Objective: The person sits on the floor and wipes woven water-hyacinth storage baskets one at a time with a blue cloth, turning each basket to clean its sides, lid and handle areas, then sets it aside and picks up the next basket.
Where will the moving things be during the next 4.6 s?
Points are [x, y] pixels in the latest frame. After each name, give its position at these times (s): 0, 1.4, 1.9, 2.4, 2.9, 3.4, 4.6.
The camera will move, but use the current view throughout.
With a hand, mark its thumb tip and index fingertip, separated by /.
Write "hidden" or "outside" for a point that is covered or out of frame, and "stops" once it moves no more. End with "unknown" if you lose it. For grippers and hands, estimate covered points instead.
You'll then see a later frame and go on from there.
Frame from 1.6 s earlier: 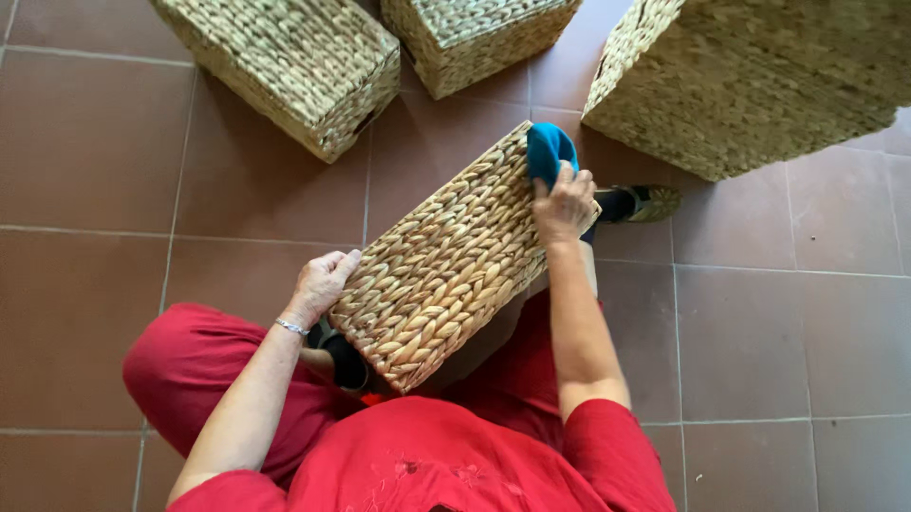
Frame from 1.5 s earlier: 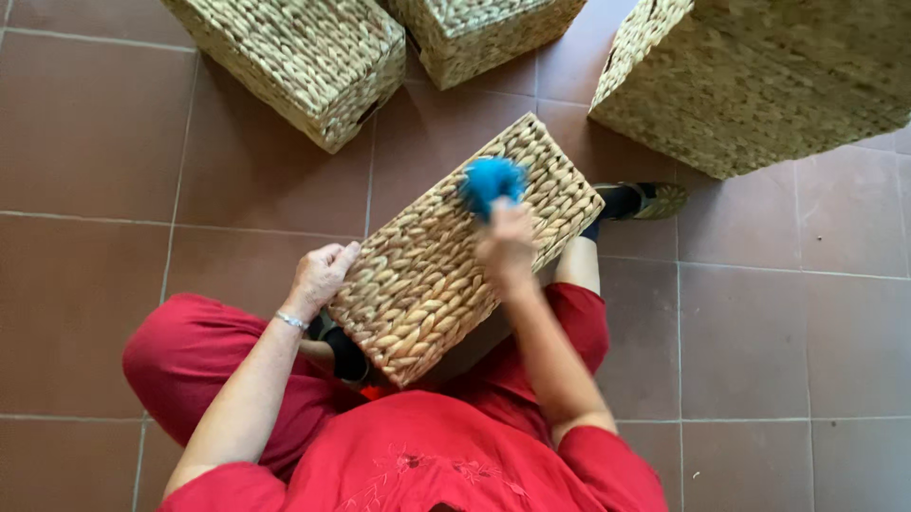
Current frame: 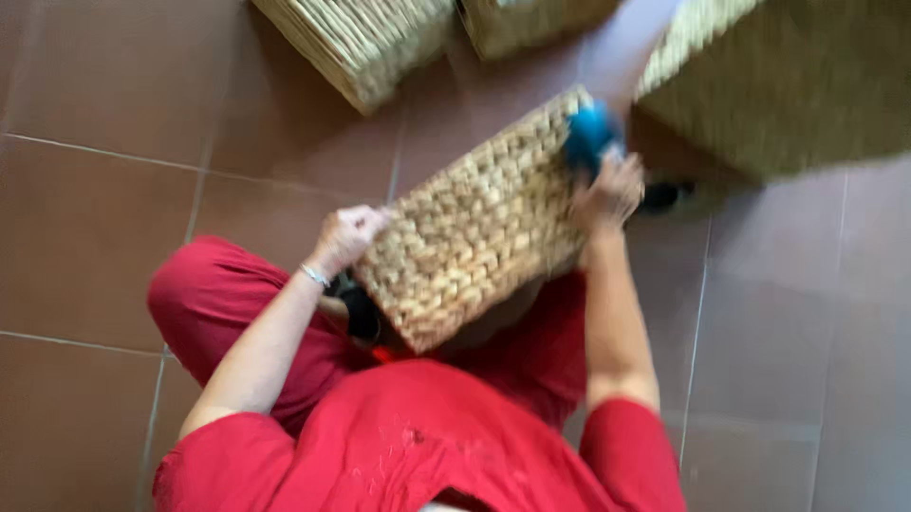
woven water-hyacinth basket: [477, 225] [424, 258] [387, 263] [407, 286] [393, 292] [425, 277] [422, 273]
blue cloth: [592, 138] hidden hidden [522, 235] [420, 265] [377, 297] [506, 144]
left hand: [384, 214]/[379, 225] [283, 289]/[313, 274] [219, 240]/[257, 230] [262, 276]/[290, 266] [264, 310]/[259, 282] [296, 292]/[299, 268] [287, 275]/[300, 250]

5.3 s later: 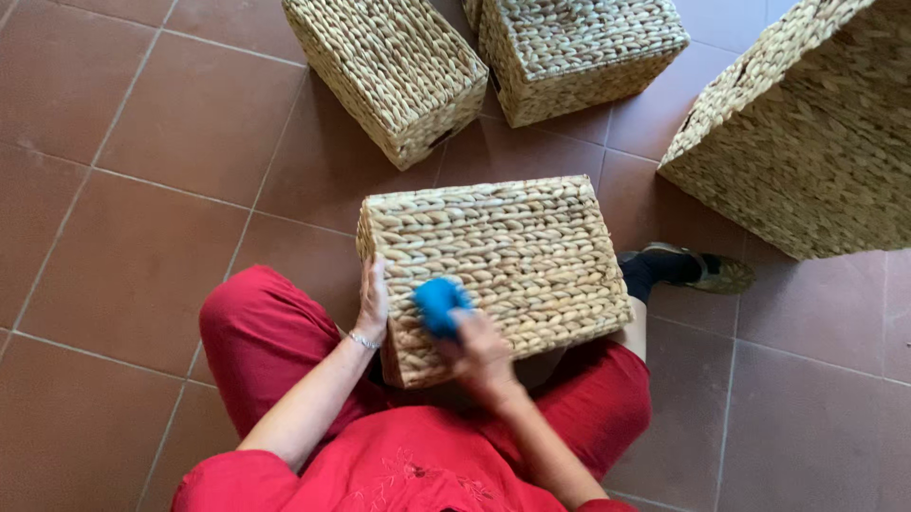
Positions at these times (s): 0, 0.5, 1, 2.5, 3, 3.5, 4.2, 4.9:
woven water-hyacinth basket: [494, 277] [490, 276] [490, 274] [466, 279] [464, 277] [469, 282] [492, 274] [490, 289]
blue cloth: [441, 304] [591, 287] [593, 285] [451, 234] [516, 243] [557, 304] [464, 340] [428, 343]
left hand: [376, 256]/[389, 243] [375, 248]/[386, 239] [375, 252]/[386, 243] [361, 308]/[350, 288] [362, 304]/[355, 281] [375, 338]/[367, 315] [394, 349]/[386, 330] [396, 372]/[387, 345]
right hand: [450, 341]/[455, 318] [578, 300]/[608, 295] [576, 300]/[605, 295] [470, 251]/[467, 240] [498, 268]/[509, 261] [555, 334]/[560, 318] [471, 379]/[477, 356] [434, 390]/[446, 358]

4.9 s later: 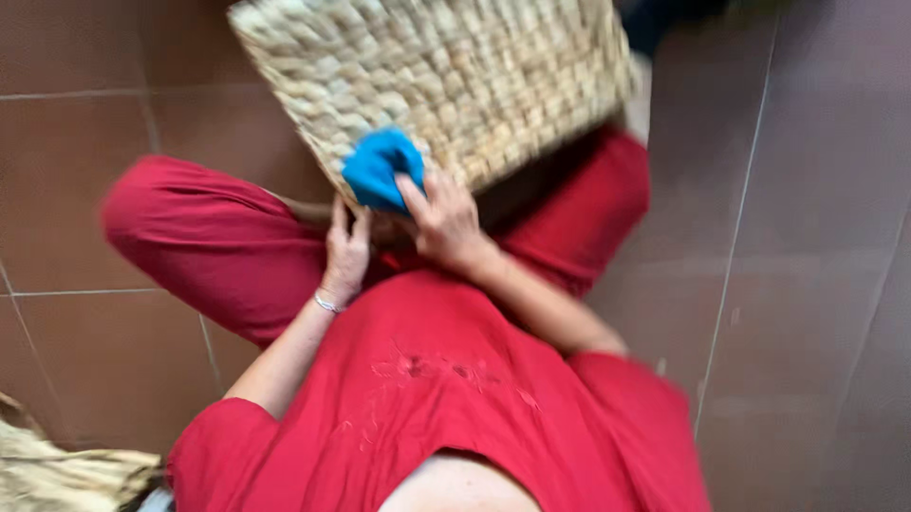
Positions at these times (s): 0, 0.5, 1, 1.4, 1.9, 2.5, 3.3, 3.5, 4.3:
woven water-hyacinth basket: [441, 78] [403, 101] [424, 75] [428, 68] [422, 79] [435, 65] [446, 39] stops
blue cloth: [383, 169] [599, 61] outside outside [520, 45] [321, 98] [397, 121] [444, 119] [448, 119]
left hand: [367, 211]/[349, 185] [393, 241]/[354, 194] [385, 229]/[326, 175] [389, 227]/[328, 168] [386, 228]/[341, 173] [389, 227]/[355, 176] [388, 214]/[354, 164] [318, 164]/[321, 151] [333, 127]/[316, 111]
right hand: [410, 216]/[407, 180] [580, 71]/[614, 54] [468, 33]/outside [549, 22]/outside [543, 82]/[535, 48] [370, 130]/[353, 100] [429, 165]/[417, 138] [466, 164]/[464, 131] [464, 164]/[464, 135]

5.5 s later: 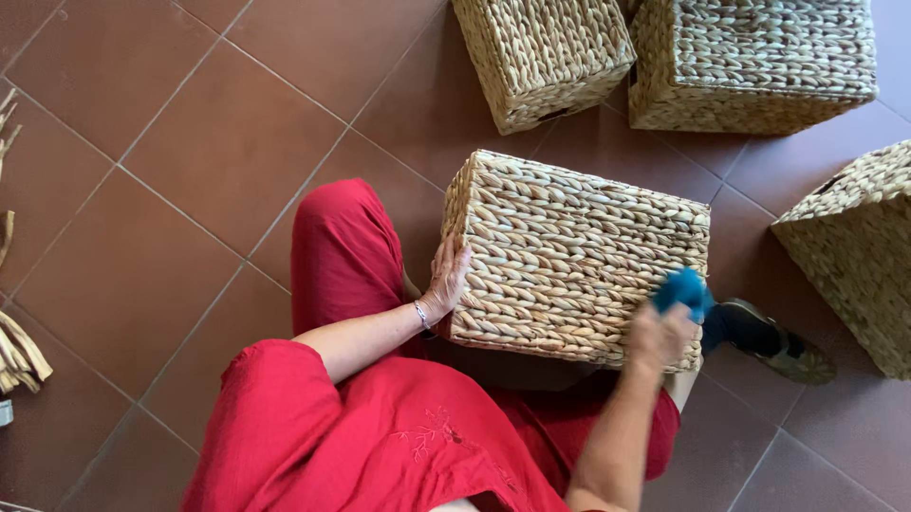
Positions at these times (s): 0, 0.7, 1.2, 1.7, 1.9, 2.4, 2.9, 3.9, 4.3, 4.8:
woven water-hyacinth basket: [576, 259] [567, 271] [550, 290] [535, 285] [512, 291] [493, 298] [500, 286] [546, 314] [553, 296] [562, 284]
blue cloth: [682, 293] [697, 287] [462, 227] [666, 347] [607, 350] [626, 405] [513, 359] hidden hidden [682, 314]
left hand: [470, 251]/[456, 231] [464, 351]/[453, 254] [442, 365]/[427, 279] [444, 363]/[442, 280] [435, 360]/[436, 288] [423, 363]/[425, 287] [403, 297]/[413, 279] [445, 303]/[442, 243] [443, 266]/[428, 231] [451, 252]/[447, 228]
right hand: [644, 303]/[673, 303] [672, 291]/[714, 289] [485, 255]/[493, 238] [684, 344]/[719, 352] [570, 364]/[600, 361] [631, 393]/[652, 401] [520, 394]/[536, 381] unknown

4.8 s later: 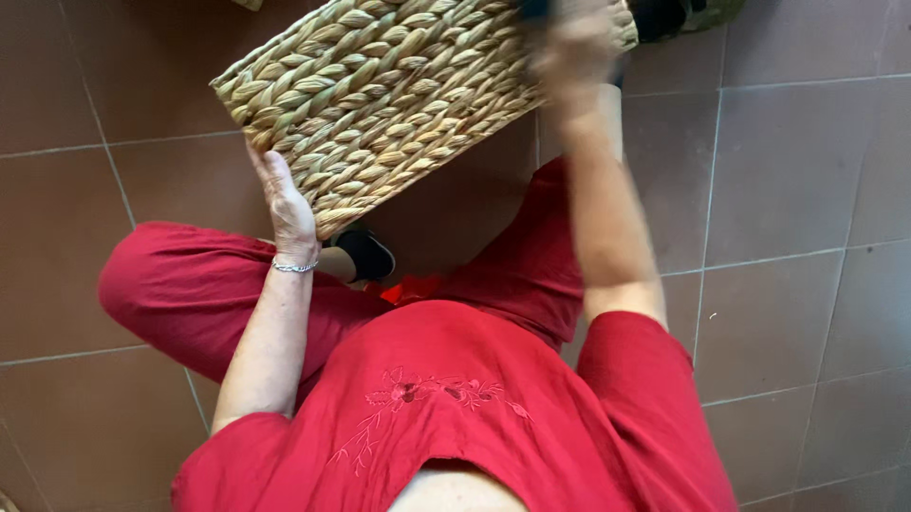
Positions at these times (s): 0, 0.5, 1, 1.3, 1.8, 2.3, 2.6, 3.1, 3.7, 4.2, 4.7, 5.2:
woven water-hyacinth basket: [406, 88] [415, 76] [410, 82] [439, 58] [422, 49] [416, 39] [414, 39] [413, 33] [420, 35] [418, 43] [424, 28] [415, 63]
blue cloth: [534, 11] [280, 156] [575, 0] [237, 108] outside [353, 105] outside [327, 127] [425, 1] outside [206, 28] outside
left hand: [266, 156]/[247, 133] [265, 164]/[289, 142] [274, 152]/[275, 134] [266, 155]/[276, 124] [269, 146]/[269, 123] [261, 140]/[270, 117] [269, 131]/[258, 107] [255, 138]/[251, 111] [251, 138]/[271, 108] [272, 130]/[272, 101] [261, 130]/[271, 104] [272, 145]/[276, 125]
right hand: [555, 22]/[556, 9] [326, 197]/[317, 160] outside [292, 143]/[280, 109] outside [394, 151]/[385, 127] [572, 25]/outside [378, 163]/[366, 142] [434, 64]/[433, 43] outside [272, 73]/[261, 58] outside

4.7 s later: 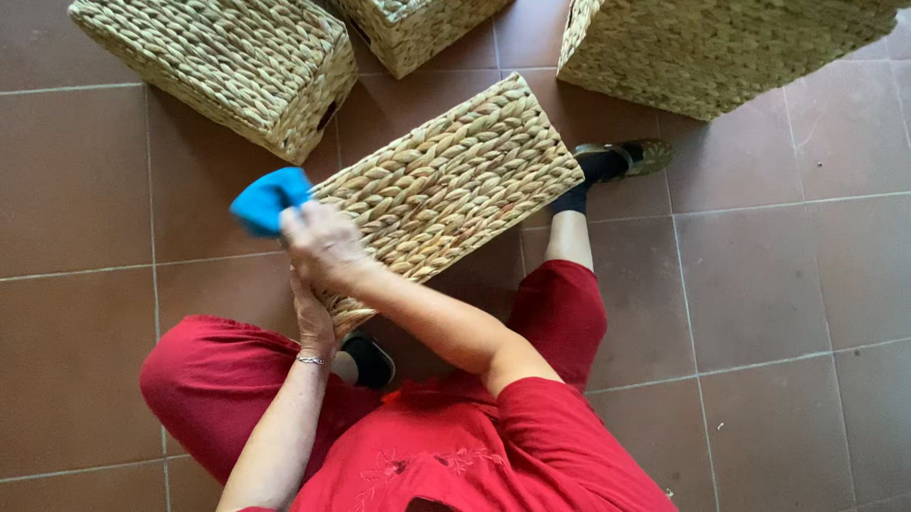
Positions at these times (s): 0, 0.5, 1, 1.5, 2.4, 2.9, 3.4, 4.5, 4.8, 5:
woven water-hyacinth basket: [430, 192] [423, 216] [392, 246] [369, 253] [374, 250] [387, 240] [402, 223] [401, 217] [373, 242] [409, 208]
blue cloth: [270, 201] [542, 154] [412, 255] [431, 240] [422, 216] [502, 192] [583, 168] [362, 235] [309, 266] [272, 287]
left hand: [295, 269]/[305, 249] [302, 281]/[306, 265] [292, 284]/[299, 262] [277, 287]/[288, 264] [267, 294]/[285, 270] [288, 279]/[290, 255] [253, 302]/[266, 286] [233, 210]/[244, 177] [246, 229]/[261, 214] [253, 231]/[272, 218]
right hand: [313, 228]/[307, 219] [550, 122]/[563, 122] [436, 299]/[436, 273] [444, 291]/[445, 262] [444, 244]/[444, 229] [516, 207]/[512, 187] [573, 153]/[577, 132] [405, 278]/[417, 237] unknown

